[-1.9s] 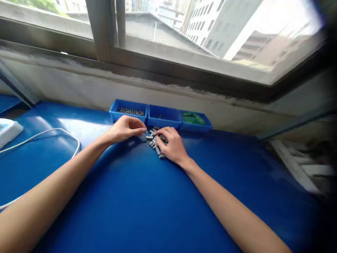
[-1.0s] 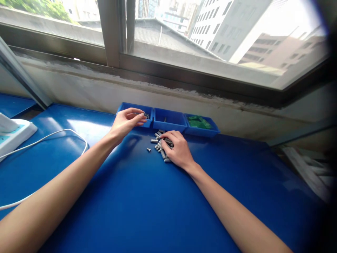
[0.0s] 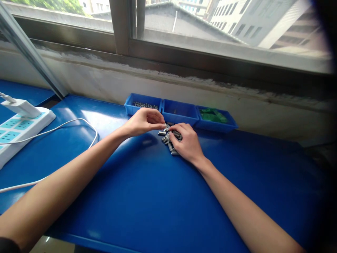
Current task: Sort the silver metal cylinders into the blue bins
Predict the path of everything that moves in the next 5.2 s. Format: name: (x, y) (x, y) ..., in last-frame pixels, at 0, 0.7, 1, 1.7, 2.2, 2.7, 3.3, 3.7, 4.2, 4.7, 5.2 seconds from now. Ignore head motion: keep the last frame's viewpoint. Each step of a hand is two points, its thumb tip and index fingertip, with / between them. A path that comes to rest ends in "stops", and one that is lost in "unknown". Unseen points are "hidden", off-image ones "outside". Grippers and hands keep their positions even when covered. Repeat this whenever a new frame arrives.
small silver screw: (166, 126) (151, 106) hidden hidden hidden hidden hidden hidden hidden hidden hidden
silver metal cylinder: (162, 134) (162, 134) (162, 134) (164, 122) (166, 124) (185, 111) hidden hidden hidden hidden hidden
silver metal cylinder: hidden hidden hidden hidden hidden hidden hidden hidden (161, 132) (169, 128) (181, 112)
left hand: (168, 128)/(163, 125) (150, 100)/(148, 101) (164, 128)/(164, 128) (166, 115)/(163, 122) (169, 118)/(165, 127) (161, 130)/(166, 128) (164, 118)/(162, 118) (165, 118)/(162, 119) (161, 128)/(163, 127) (168, 127)/(165, 129) (165, 130)/(175, 128)
right hand: (170, 133)/(168, 132) (171, 133)/(168, 132) (171, 133)/(167, 132) (172, 133)/(169, 128) (171, 136)/(165, 129) (179, 129)/(186, 106) (179, 130)/(179, 115) (171, 136)/(164, 131) (171, 134)/(165, 133) (171, 137)/(165, 134) (177, 131)/(176, 113)

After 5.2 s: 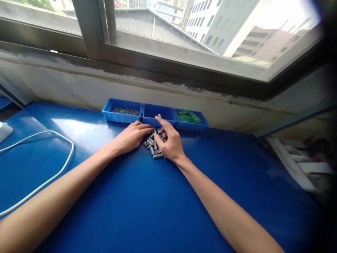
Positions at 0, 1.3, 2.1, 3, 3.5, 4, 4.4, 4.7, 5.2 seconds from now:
silver metal cylinder: hidden hidden hidden (146, 124) (145, 130) (159, 115) hidden hidden hidden
small silver screw: hidden hidden hidden (139, 136) (140, 135) (142, 134) (143, 134) (145, 124) (139, 118)
left hand: (147, 134)/(155, 131) (148, 122)/(146, 122) (148, 137)/(152, 135) (148, 120)/(147, 116) (148, 123)/(150, 124) (144, 130)/(144, 130) (144, 134)/(142, 135) (149, 123)/(141, 131) (142, 113)/(139, 113)
right hand: (157, 134)/(154, 117) (156, 135)/(152, 129) (159, 131)/(159, 115) (157, 135)/(152, 127) (152, 141)/(143, 135) (157, 134)/(155, 116) (157, 133)/(156, 116) (157, 133)/(152, 122) (155, 135)/(150, 126)

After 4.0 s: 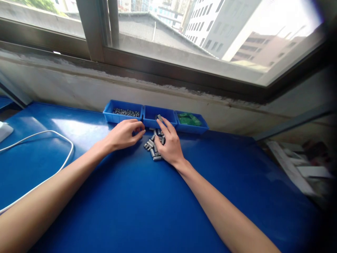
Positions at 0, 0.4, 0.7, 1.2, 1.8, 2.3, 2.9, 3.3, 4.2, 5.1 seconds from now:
small silver screw: (142, 136) (144, 135) (146, 126) (140, 120) hidden hidden hidden hidden hidden hidden
small silver screw: hidden hidden hidden hidden hidden (145, 142) (142, 137) (147, 130) (134, 115) hidden
left hand: (145, 132)/(145, 131) (145, 135)/(143, 137) (150, 125)/(142, 132) (143, 115)/(140, 115) (150, 150)/(150, 142) (145, 144)/(149, 139) (140, 140)/(144, 138) (148, 132)/(145, 133) (132, 110)/(132, 108) (144, 139)/(144, 138)
right hand: (158, 136)/(155, 118) (158, 135)/(157, 118) (157, 135)/(153, 124) (156, 137)/(151, 128) (156, 137)/(151, 128) (156, 136)/(151, 129) stops

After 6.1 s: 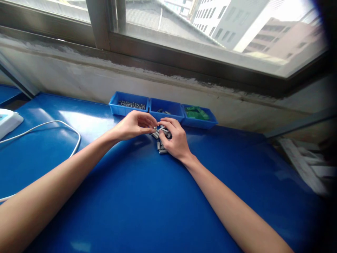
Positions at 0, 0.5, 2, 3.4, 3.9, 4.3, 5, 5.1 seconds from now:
small silver screw: (156, 129) (145, 109) hidden hidden hidden hidden hidden hidden
silver metal cylinder: hidden hidden hidden hidden (173, 136) (169, 133) (175, 120) (175, 116)
left hand: (158, 132)/(157, 127) (148, 106)/(144, 107) (148, 129)/(154, 124) (160, 124)/(159, 122) (171, 153)/(174, 130) (167, 145)/(168, 131) (169, 145)/(168, 127) (169, 144)/(168, 127)
right hand: (161, 130)/(157, 125) (161, 130)/(157, 126) (174, 123)/(168, 120) (180, 119)/(175, 119) (175, 141)/(174, 137) (173, 139)/(170, 135) (178, 122)/(179, 118) (179, 115)/(180, 115)

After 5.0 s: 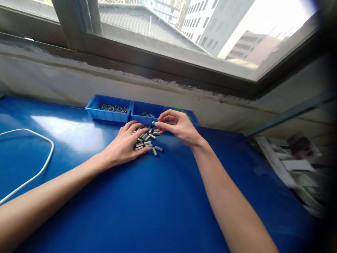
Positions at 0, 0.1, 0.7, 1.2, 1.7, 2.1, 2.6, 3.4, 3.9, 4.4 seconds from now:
silver metal cylinder: (159, 148) (159, 148) (159, 148) (159, 148) (159, 148) (157, 146) (158, 139) (159, 115) hidden hidden
left hand: (151, 149)/(151, 130) (151, 148)/(151, 130) (151, 148)/(151, 130) (150, 148)/(150, 132) (151, 151)/(152, 134) (151, 155)/(153, 141) (150, 149)/(151, 139) (150, 150)/(152, 139) (144, 137)/(149, 135) (144, 136)/(147, 135)
right hand: (156, 125)/(159, 121) (157, 119)/(161, 118) (162, 116)/(162, 115) (160, 141)/(156, 139) (164, 116)/(161, 113) (162, 148)/(157, 143) (162, 144)/(158, 142) (158, 115)/(158, 114) (151, 143)/(156, 137) (161, 151)/(157, 147)

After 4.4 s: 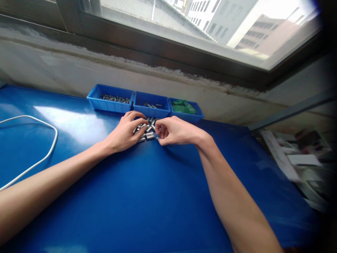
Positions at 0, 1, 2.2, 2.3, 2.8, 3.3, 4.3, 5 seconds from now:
silver metal cylinder: (158, 138) (158, 110) hidden hidden hidden hidden hidden hidden
silver metal cylinder: hidden hidden (155, 134) (156, 131) (154, 126) (160, 105) hidden hidden
left hand: (146, 127)/(149, 126) (141, 121)/(145, 119) (143, 152)/(149, 123) (145, 149)/(147, 120) (149, 140)/(145, 117) (147, 139)/(145, 118) (141, 119)/(139, 117) (142, 137)/(140, 125)
right hand: (163, 142)/(159, 138) (155, 110)/(159, 108) (160, 138)/(153, 136) (159, 136)/(154, 133) (156, 131)/(154, 129) (157, 109)/(161, 106) (152, 135)/(150, 136) (155, 139)/(153, 141)

